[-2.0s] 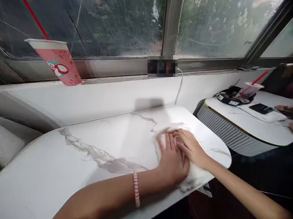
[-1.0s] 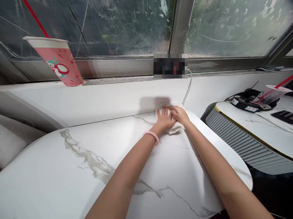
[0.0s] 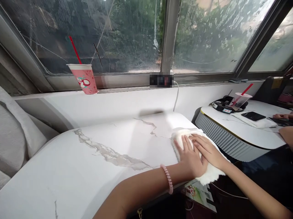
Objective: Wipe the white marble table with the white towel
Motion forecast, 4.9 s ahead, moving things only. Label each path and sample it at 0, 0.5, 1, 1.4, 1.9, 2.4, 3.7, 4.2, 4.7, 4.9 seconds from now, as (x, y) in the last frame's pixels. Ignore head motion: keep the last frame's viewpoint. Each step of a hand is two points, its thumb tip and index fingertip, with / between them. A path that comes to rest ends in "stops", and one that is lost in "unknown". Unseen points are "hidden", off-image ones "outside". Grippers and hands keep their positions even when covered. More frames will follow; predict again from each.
white towel: (198, 155) (197, 139) (173, 121) (172, 118) (184, 130) (188, 154) (149, 131) (163, 172) (135, 147) (132, 131)
left hand: (206, 156)/(195, 142) (204, 140)/(197, 130) (178, 120)/(174, 114) (175, 116)/(172, 111) (188, 130)/(183, 123) (190, 158)/(184, 144) (150, 133)/(148, 125) (166, 175)/(163, 154) (133, 144)/(134, 134) (132, 130)/(133, 122)
right hand: (195, 143)/(188, 140) (195, 129)/(190, 129) (173, 113)/(171, 114) (172, 111)/(169, 112) (183, 122)/(179, 123) (182, 143)/(179, 142) (147, 125)/(145, 126) (157, 162)/(153, 152) (131, 136)/(130, 134) (130, 123)/(130, 124)

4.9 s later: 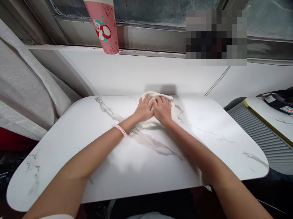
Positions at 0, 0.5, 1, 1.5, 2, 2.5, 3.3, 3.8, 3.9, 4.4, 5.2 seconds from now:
white towel: (155, 109) (156, 101) (150, 129) (127, 155) (136, 113) (134, 102) (117, 147) (89, 144) (93, 129) (102, 106) (67, 162)
left hand: (155, 109)/(156, 100) (154, 99)/(155, 92) (147, 127)/(146, 114) (125, 155)/(126, 136) (133, 114)/(136, 103) (131, 99)/(134, 93) (111, 149)/(116, 130) (83, 143)/(92, 128) (89, 127)/(97, 116) (98, 102)/(104, 96) (58, 157)/(65, 139)
right hand: (155, 101)/(153, 102) (154, 95)/(153, 93) (146, 121)/(143, 115) (120, 144)/(116, 139) (130, 105)/(131, 103) (129, 92)/(129, 94) (105, 145)/(107, 131) (81, 140)/(85, 126) (87, 125)/(90, 114) (97, 99)/(101, 92) (56, 156)/(61, 137)

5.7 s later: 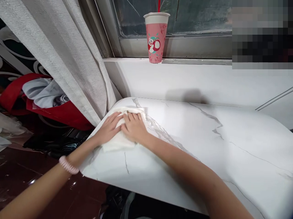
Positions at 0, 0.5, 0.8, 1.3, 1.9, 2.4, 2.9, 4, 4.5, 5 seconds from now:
white towel: (124, 129) (153, 106) (156, 113) (153, 168) (177, 117) (184, 111) (196, 158) (206, 115) (209, 120) (261, 193)
left hand: (122, 125)/(124, 117) (155, 101)/(156, 96) (154, 108)/(156, 103) (152, 163)/(153, 145) (178, 114)/(179, 107) (184, 107)/(185, 102) (200, 155)/(195, 137) (208, 110)/(207, 104) (211, 117)/(211, 110) (273, 194)/(253, 161)
right hand: (122, 124)/(123, 115) (157, 101)/(155, 96) (156, 109)/(156, 102) (156, 164)/(152, 145) (180, 114)/(178, 106) (188, 107)/(185, 101) (199, 155)/(193, 136) (209, 110)/(206, 103) (212, 117)/(209, 109) (267, 187)/(255, 159)

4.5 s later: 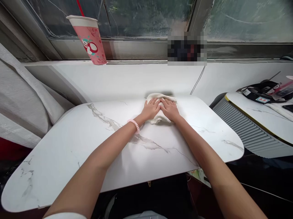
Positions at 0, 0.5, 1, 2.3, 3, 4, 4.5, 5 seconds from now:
white towel: (161, 109) (189, 148) (183, 119) (186, 114) (216, 141) (190, 102) (190, 103) (196, 113)
left hand: (160, 106)/(161, 101) (193, 145)/(185, 129) (185, 117)/(180, 108) (188, 111)/(184, 106) unknown
right hand: (161, 106)/(160, 100) (191, 143)/(183, 127) (185, 114)/(178, 107) (186, 110)/(182, 104) (222, 136)/(214, 125) (191, 98)/(187, 95) (192, 100)/(188, 96) (197, 109)/(193, 103)

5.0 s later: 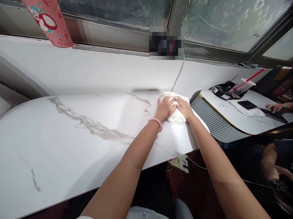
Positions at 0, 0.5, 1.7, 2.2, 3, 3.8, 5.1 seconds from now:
white towel: (175, 108) (176, 117) (140, 103) (139, 100) (110, 162) (102, 105) (40, 117)
left hand: (174, 105)/(174, 101) (175, 117)/(177, 111) (137, 99)/(140, 96) (135, 94)/(138, 92) (107, 163)/(109, 142) (97, 101)/(102, 96) (26, 116)/(35, 107)
right hand: (176, 105)/(173, 99) (178, 114)/(174, 108) (141, 96)/(138, 97) (140, 93)/(136, 92) (107, 157)/(105, 143) (100, 99)/(99, 98) (22, 110)/(31, 107)

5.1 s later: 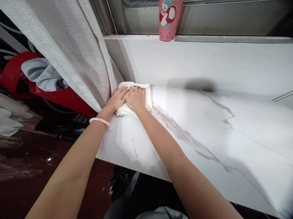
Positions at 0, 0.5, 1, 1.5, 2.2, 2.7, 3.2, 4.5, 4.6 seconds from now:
white towel: (133, 99) (206, 100) (269, 119) (240, 121) (134, 105) (178, 108) outside (132, 136) (155, 136)
left hand: (128, 96)/(131, 90) (205, 95)/(203, 89) (276, 115)/(269, 106) (243, 118)/(244, 111) (131, 103)/(132, 95) (181, 105)/(178, 97) outside (131, 137)/(134, 122) (151, 135)/(148, 121)
right hand: (129, 92)/(131, 90) (205, 93)/(200, 89) (274, 110)/(263, 105) (244, 114)/(238, 109) (132, 101)/(131, 95) (182, 101)/(176, 96) outside (127, 131)/(125, 126) (154, 132)/(149, 125)

